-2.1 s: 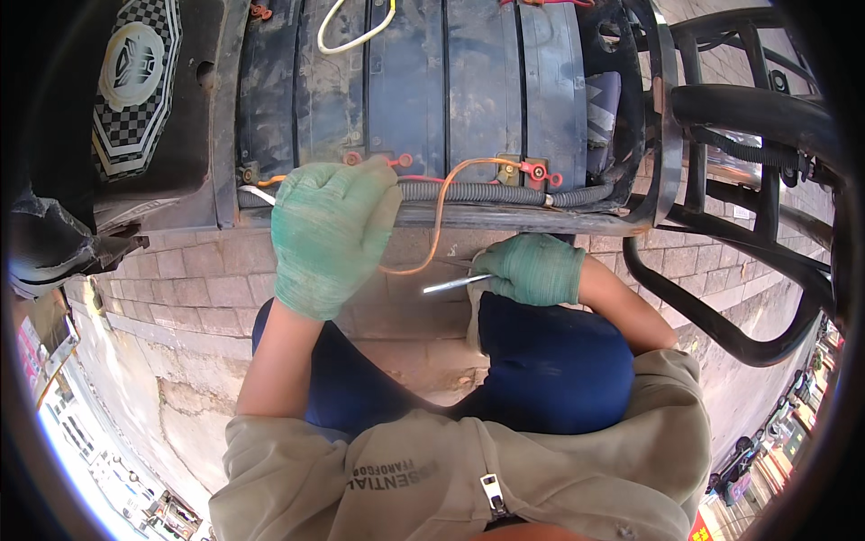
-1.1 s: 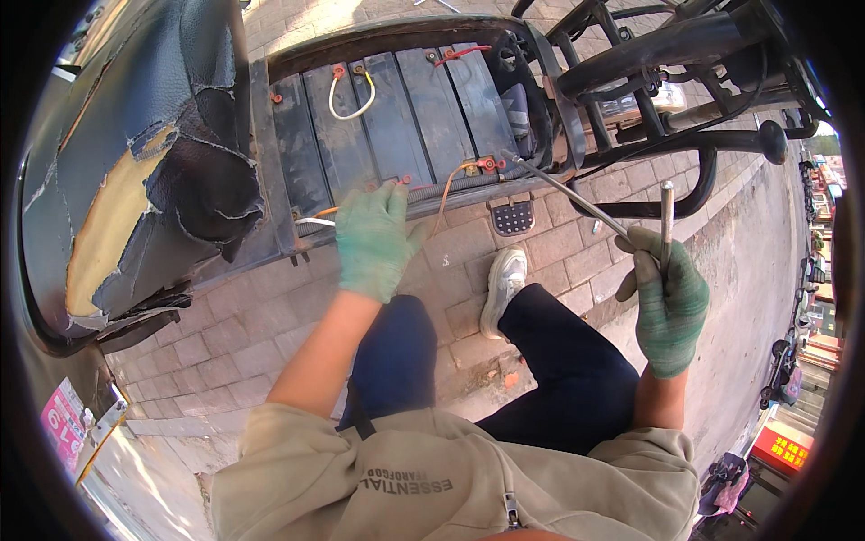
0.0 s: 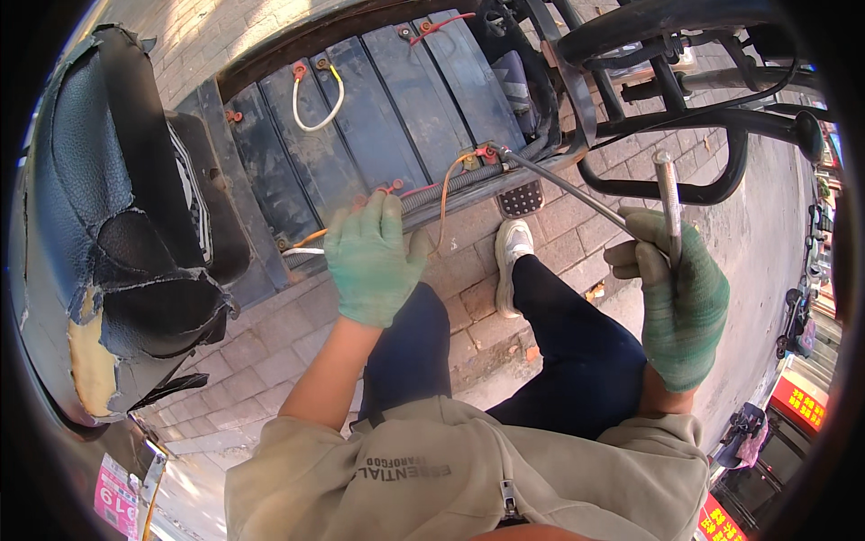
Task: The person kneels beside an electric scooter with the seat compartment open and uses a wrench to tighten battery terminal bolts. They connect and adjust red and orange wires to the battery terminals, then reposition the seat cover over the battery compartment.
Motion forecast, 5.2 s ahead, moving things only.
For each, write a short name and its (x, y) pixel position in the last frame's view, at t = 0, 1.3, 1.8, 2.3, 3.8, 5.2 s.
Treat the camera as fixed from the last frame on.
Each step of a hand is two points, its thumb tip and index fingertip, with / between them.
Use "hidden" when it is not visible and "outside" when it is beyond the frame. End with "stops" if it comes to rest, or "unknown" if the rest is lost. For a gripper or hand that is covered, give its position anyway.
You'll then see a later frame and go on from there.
silver T-handle socket wrench: (597, 206) (458, 198) (441, 203) (402, 200) (408, 195) (524, 125)
left hand: (420, 232)/(392, 198) (407, 238)/(386, 198) (402, 241)/(384, 199) (403, 243)/(389, 202) (416, 233)/(389, 197) (409, 237)/(389, 199)
right hand: (639, 248)/(634, 220) (510, 285)/(490, 253) (492, 264)/(482, 242) (463, 266)/(434, 228) (472, 253)/(443, 218) (565, 193)/(547, 169)

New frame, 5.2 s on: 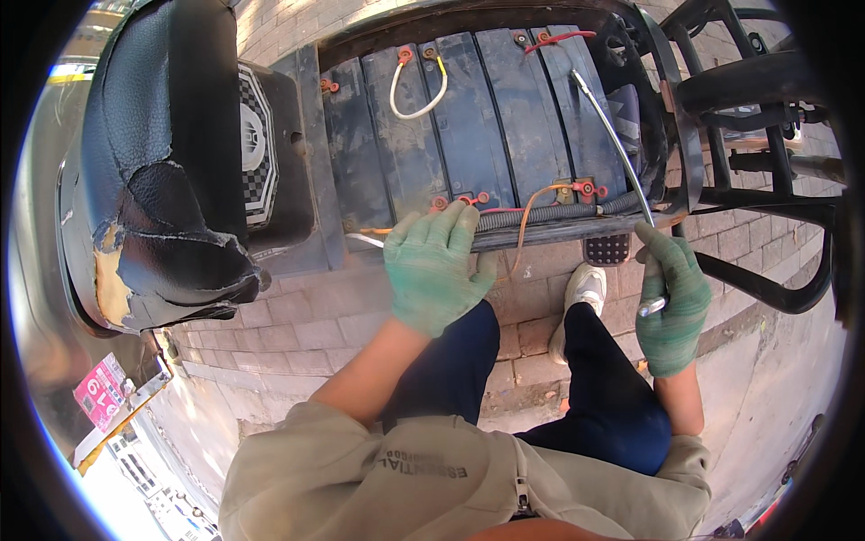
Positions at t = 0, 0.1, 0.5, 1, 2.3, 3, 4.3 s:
silver T-handle socket wrench: (629, 169) (626, 167) (618, 165) (624, 167) (616, 203) (517, 239) (618, 219)
orange battery wire with white sleeve: (511, 272) (511, 272) (511, 272) (511, 272) (472, 301) (472, 302) (464, 298)
left hand: (481, 255)/(471, 210) (480, 254)/(470, 210) (478, 254)/(473, 209) (474, 255)/(471, 217) (409, 265)/(403, 265) stops
right hand: (652, 256)/(641, 225) (648, 255)/(642, 224) (633, 260)/(629, 223) (642, 260)/(639, 224) (653, 302)/(644, 273) (575, 309)/(560, 278) (665, 289)/(658, 265)

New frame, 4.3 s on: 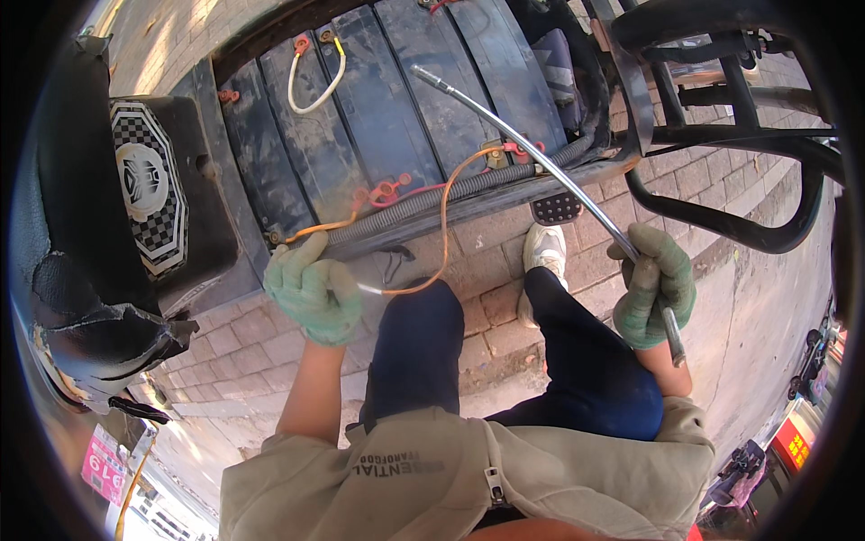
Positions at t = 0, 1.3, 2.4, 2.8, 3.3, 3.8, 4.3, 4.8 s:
silver T-handle socket wrench: (562, 177) (657, 191) (660, 120) (645, 132) (624, 128) (619, 119) (626, 106) (619, 148)
orange battery wire with white sleeve: (409, 289) (432, 253) (415, 212) (380, 104) (387, 176) (455, 169) (388, 168) (397, 171)
left hand: (339, 265)/(334, 268) (460, 245)/(444, 234) (423, 220)/(424, 191) (372, 118)/(367, 92) (402, 180)/(385, 148) (456, 151)/(450, 130) (476, 143)/(468, 135) (499, 145)/(490, 137)
right hand: (629, 247)/(616, 221) (729, 283)/(720, 237) (723, 108)/(705, 84) (713, 123)/(694, 98) (669, 95)/(659, 90) outside/(669, 73) (658, 48)/(690, 52) (684, 133)/(700, 90)

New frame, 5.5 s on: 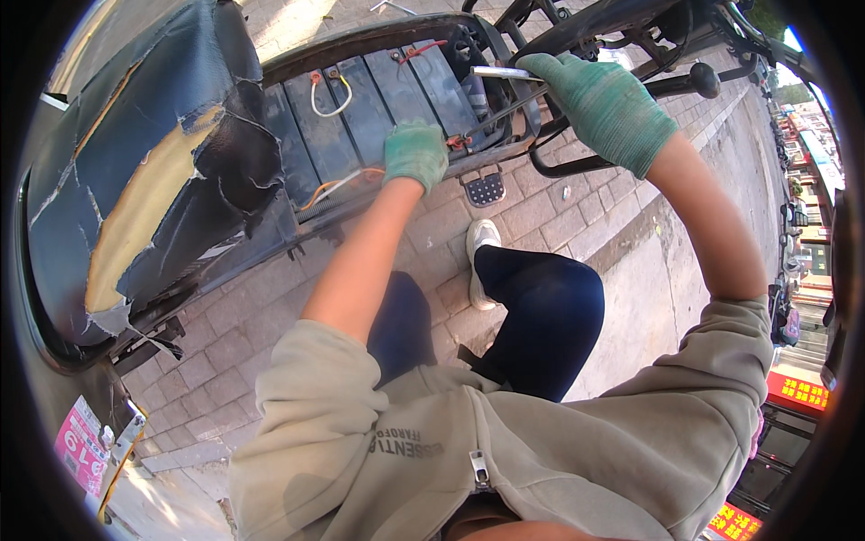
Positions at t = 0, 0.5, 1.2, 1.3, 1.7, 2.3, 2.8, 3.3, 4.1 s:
silver T-handle socket wrench: (519, 104) (505, 109) (505, 108) (506, 108) (520, 106) (527, 108) (494, 85) (513, 122) (504, 90)
orange battery wire with white sleeve: (372, 169) (369, 160) (413, 182) (405, 157) (415, 189) (415, 177) (414, 168) (413, 171) (398, 160)
left hand: (439, 143)/(433, 139) (443, 165)/(444, 152) (419, 195)/(405, 189) (412, 169)/(398, 168) (415, 201)/(401, 200) (409, 190)/(395, 197) (408, 184)/(392, 196) (413, 183)/(396, 195) (391, 174)/(377, 190)
right hand: (559, 90)/(532, 62) (554, 110)/(532, 94) (545, 103)/(523, 79) (547, 98)/(526, 78) (532, 72)/(545, 80) (551, 90)/(543, 78) (474, 76)/(497, 67) (517, 81)/(530, 67) (501, 83)/(514, 61)

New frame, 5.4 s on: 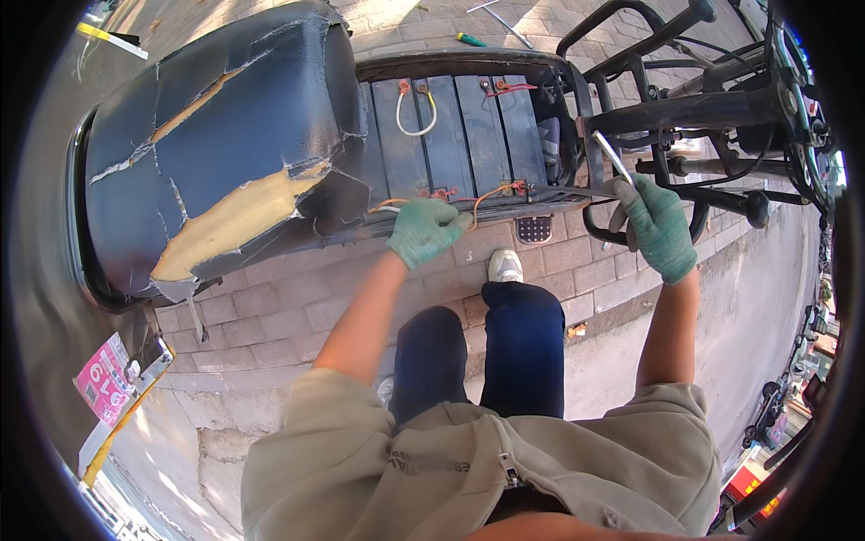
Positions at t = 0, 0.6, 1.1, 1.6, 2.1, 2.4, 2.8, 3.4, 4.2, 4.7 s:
silver T-handle socket wrench: (584, 191) (564, 172) (566, 171) (532, 175) (529, 161) (539, 171) (550, 182) (574, 180) (584, 204) (596, 185)
orange battery wire with white sleeve: (473, 220) (469, 193) stops
left hand: (468, 220)/(447, 230) (338, 112)/(324, 119) (275, 92)/(258, 117) (260, 105)/(238, 129) (344, 56)/(320, 59) (349, 73)/(328, 75) (361, 79)/(339, 82) (364, 77)/(343, 79) stops
right hand: (618, 182)/(608, 184) (567, 163)/(574, 171) (566, 162)/(565, 186) (535, 184)/(525, 194) (538, 181)/(529, 188) (550, 186)/(540, 198) (555, 180)/(550, 203) (569, 179)/(572, 193) (588, 203)/(583, 217) (591, 214)/(608, 173)

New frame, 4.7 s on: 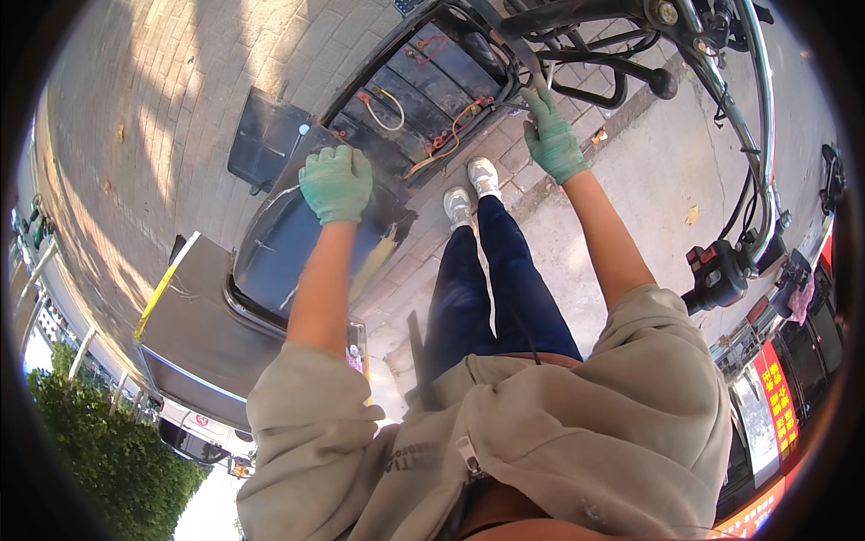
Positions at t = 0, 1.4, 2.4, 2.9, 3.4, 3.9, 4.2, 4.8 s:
right hand: (529, 122)/(527, 92) (517, 124)/(513, 106) (534, 131)/(525, 131) (526, 126)/(520, 102) (527, 124)/(521, 117) (536, 119)/(516, 90) (537, 121)/(516, 112) (536, 118)/(524, 98)

